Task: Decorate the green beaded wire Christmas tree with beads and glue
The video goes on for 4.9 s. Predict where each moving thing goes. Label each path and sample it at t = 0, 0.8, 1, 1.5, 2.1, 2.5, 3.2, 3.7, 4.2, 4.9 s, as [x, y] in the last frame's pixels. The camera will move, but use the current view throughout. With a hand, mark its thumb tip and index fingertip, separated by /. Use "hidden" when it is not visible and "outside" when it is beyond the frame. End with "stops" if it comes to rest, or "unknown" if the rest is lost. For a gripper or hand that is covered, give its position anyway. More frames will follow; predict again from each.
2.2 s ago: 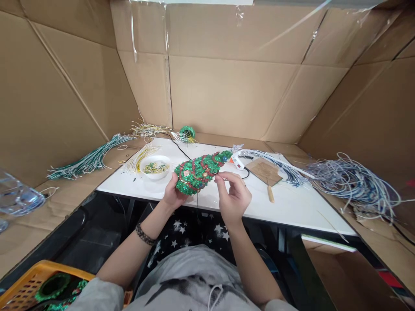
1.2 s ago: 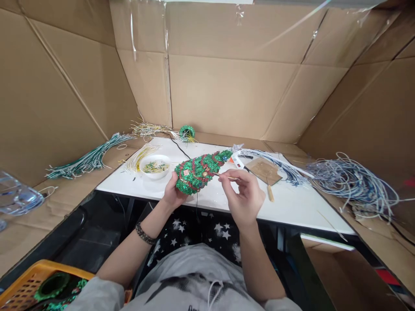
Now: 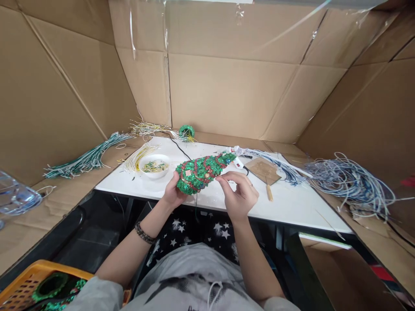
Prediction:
green beaded Christmas tree: [200, 172] [201, 172] [200, 172] [200, 172] [200, 171] [200, 171] [200, 172] [201, 173] [205, 169] [214, 165]
left hand: [178, 167]/[193, 165] [176, 167]/[193, 164] [176, 167]/[192, 164] [177, 167]/[192, 164] [177, 167]/[192, 165] [177, 166]/[192, 165] [177, 167]/[192, 166] [177, 168]/[194, 166] [181, 167]/[196, 171] [200, 178]/[197, 176]
right hand: [218, 177]/[221, 180] [219, 177]/[221, 179] [220, 178]/[221, 180] [228, 183]/[226, 182] [231, 176]/[229, 176] [228, 179]/[226, 176] [228, 177]/[224, 177] [218, 181]/[218, 179] [206, 171]/[222, 156] [216, 162]/[230, 147]

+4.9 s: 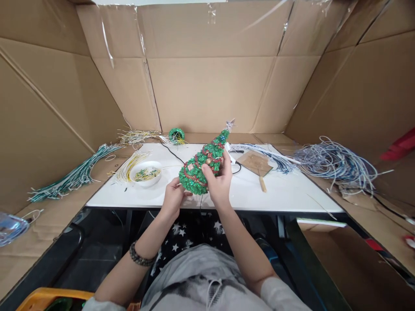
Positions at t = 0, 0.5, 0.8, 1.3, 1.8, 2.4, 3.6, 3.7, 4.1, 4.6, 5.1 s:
green beaded Christmas tree: [204, 166] [209, 161] [204, 166] [191, 169] [189, 171] [187, 174] [177, 170] stops
white hot glue gun: [231, 157] [231, 157] [231, 157] [231, 157] [231, 157] [231, 157] [226, 156] [218, 166] [211, 179] stops
left hand: [192, 181]/[190, 179] [189, 182]/[187, 184] [198, 191]/[200, 191] [186, 172]/[189, 166] [185, 175]/[188, 170] [186, 175]/[190, 171] [175, 173]/[175, 171] stops
right hand: [203, 163]/[216, 146] [214, 157]/[226, 145] [206, 161]/[218, 146] [188, 168]/[201, 150] [186, 167]/[197, 153] [181, 175]/[194, 155] [215, 159]/[217, 155] [212, 168]/[211, 166] [212, 176]/[206, 179] [211, 175]/[207, 180] [212, 174]/[209, 181]

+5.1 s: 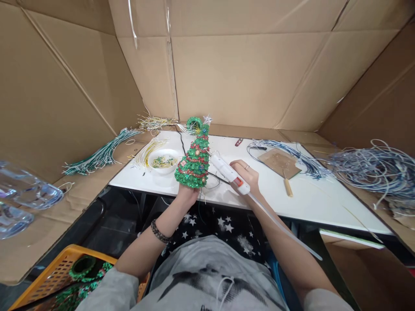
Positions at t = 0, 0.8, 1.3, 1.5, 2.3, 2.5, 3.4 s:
white hot glue gun: [228, 172] [228, 173] [228, 173] [229, 172] [230, 173] [231, 172] [248, 146]
right hand: [233, 168]/[228, 175] [234, 169]/[230, 176] [234, 169]/[231, 176] [234, 169]/[231, 177] [234, 169]/[231, 177] [236, 169]/[232, 176] [237, 151]/[245, 157]

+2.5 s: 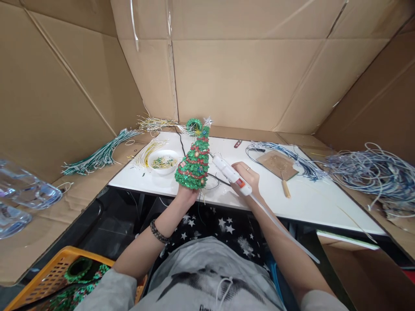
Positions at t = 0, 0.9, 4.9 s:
green beaded Christmas tree: [196, 162] hidden [227, 188]
white hot glue gun: [230, 174] [247, 148] [260, 150]
right hand: [235, 170]/[231, 177] [236, 152]/[244, 159] [217, 205]/[228, 176]

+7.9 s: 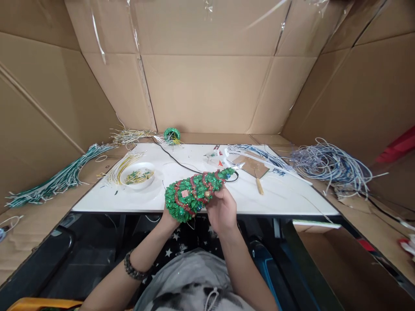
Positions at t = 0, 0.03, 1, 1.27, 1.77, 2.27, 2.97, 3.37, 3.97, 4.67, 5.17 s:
green beaded Christmas tree: [194, 192] [194, 192] [189, 191] [189, 191] [190, 190] [189, 187] [192, 178] stops
wooden-handled awl: [259, 184] [259, 184] [259, 184] [259, 184] [259, 184] [259, 184] [259, 184] [259, 184] [259, 184] [219, 181] [218, 178]
left hand: [195, 187]/[199, 181] [195, 186]/[199, 181] [200, 185]/[207, 177] [199, 185]/[203, 178] unknown
right hand: [214, 192]/[210, 181] [213, 191]/[210, 181] [208, 191]/[202, 174] [203, 193]/[200, 178] [203, 191]/[204, 178] [177, 204]/[198, 167] [180, 195]/[195, 156] [208, 184]/[214, 166] [259, 191]/[252, 191] [217, 169]/[199, 182] [212, 164]/[197, 180]

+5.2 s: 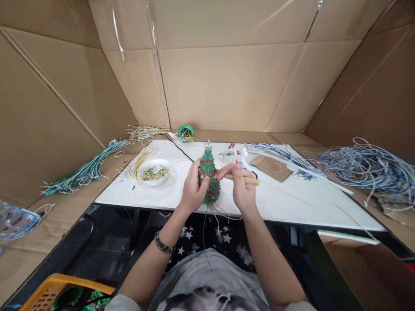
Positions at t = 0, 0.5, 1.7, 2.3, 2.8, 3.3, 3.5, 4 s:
wooden-handled awl: [241, 179] [240, 181] [235, 169] [237, 172] stops
right hand: [235, 163]/[216, 179] [234, 166]/[216, 184] [243, 152]/[222, 172] [247, 155]/[223, 173] [242, 155]/[225, 173] [248, 156]/[229, 173] [249, 157]/[228, 174] [247, 159]/[226, 175]

